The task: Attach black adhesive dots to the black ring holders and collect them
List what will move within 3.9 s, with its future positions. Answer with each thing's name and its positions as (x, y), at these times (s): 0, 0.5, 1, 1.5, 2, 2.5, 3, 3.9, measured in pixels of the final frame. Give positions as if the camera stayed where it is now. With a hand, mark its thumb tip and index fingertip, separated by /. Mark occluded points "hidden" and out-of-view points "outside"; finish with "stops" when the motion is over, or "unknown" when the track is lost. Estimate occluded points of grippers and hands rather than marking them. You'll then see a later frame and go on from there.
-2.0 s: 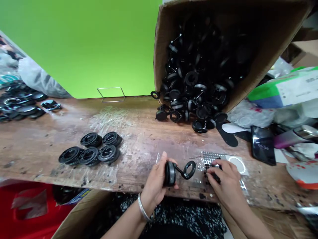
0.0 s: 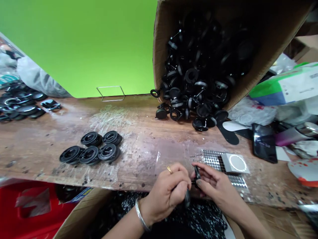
black folding ring holder: (189, 188) (178, 175) (168, 175) (167, 178) (170, 175) (171, 173) (171, 177) (164, 181)
left hand: (189, 182)/(198, 193) (171, 154)/(175, 166) (161, 152)/(167, 165) (163, 155)/(168, 166) (163, 155)/(168, 167) (164, 154)/(167, 163) (163, 155)/(169, 166) (163, 155)/(169, 170)
right hand: (196, 179)/(193, 164) (210, 176)/(206, 176) (207, 176)/(206, 179) (182, 184)/(176, 187) (204, 189)/(201, 184) (209, 179)/(208, 182) (200, 177)/(198, 180) (199, 167)/(185, 163)

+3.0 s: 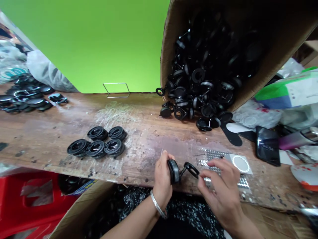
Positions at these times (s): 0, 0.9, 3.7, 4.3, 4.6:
black folding ring holder: (177, 172) (173, 173) (83, 132) stops
black folding ring holder: (210, 123) (210, 123) (211, 125) (186, 162) (164, 160)
right hand: (205, 174)/(203, 177) (204, 164)/(190, 160) (213, 131)/(210, 128) (210, 158)/(204, 155) (214, 173)/(212, 178)

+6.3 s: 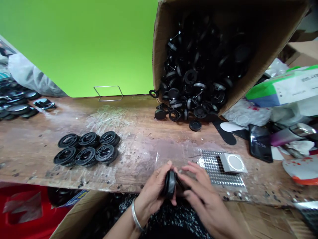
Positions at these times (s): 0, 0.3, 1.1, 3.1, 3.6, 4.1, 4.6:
black folding ring holder: (172, 185) (175, 177) (174, 175) (170, 175) (183, 178) (177, 170) (172, 173)
left hand: (172, 161)/(178, 172) (171, 156)/(175, 167) (168, 155)/(173, 165) unknown
right hand: (192, 187)/(183, 175) (210, 172)/(208, 175) (198, 178)/(196, 180) (190, 184)/(181, 179) (193, 178)/(191, 169) (216, 176)/(216, 181) (210, 177)/(210, 182)

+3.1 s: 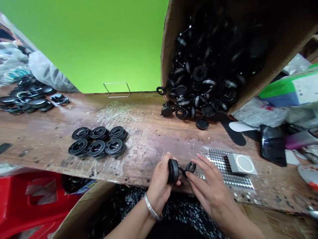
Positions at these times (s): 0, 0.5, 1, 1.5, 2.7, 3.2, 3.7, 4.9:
black folding ring holder: (176, 171) (190, 174) (183, 166) (179, 169) (181, 171) (179, 172) (180, 173) (175, 175)
right hand: (196, 181)/(187, 175) (200, 176)/(198, 167) (223, 175)/(223, 180) (216, 176)/(216, 181) (196, 199)/(185, 183) (219, 180)/(215, 183) (209, 178)/(206, 180) (198, 182)/(189, 174)

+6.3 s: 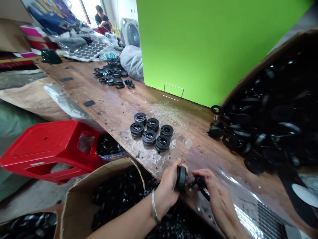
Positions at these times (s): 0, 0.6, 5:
black folding ring holder: (185, 181) hidden (149, 122)
left hand: (182, 158)/(186, 170) (167, 175)/(173, 162) unknown
right hand: (207, 174)/(194, 173) (165, 164)/(164, 166) (262, 164)/(270, 152)

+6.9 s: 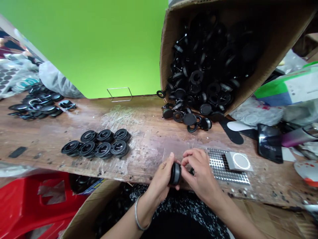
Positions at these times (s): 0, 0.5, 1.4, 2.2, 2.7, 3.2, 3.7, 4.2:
black folding ring holder: (176, 173) (176, 173) (174, 167) (174, 166) (173, 165) (174, 164) (176, 176) (176, 175)
left hand: (175, 154)/(182, 166) (176, 155)/(182, 165) (169, 151)/(173, 159) (168, 151)/(172, 160) (166, 150)/(172, 159) (169, 154)/(172, 158) (179, 163)/(180, 167) (181, 162)/(179, 168)
right hand: (183, 164)/(183, 168) (188, 176)/(180, 169) (209, 148)/(207, 151) (189, 162)/(187, 164) (187, 166)/(186, 166) (188, 164)/(187, 164) (187, 166)/(182, 167) (186, 166)/(182, 167)

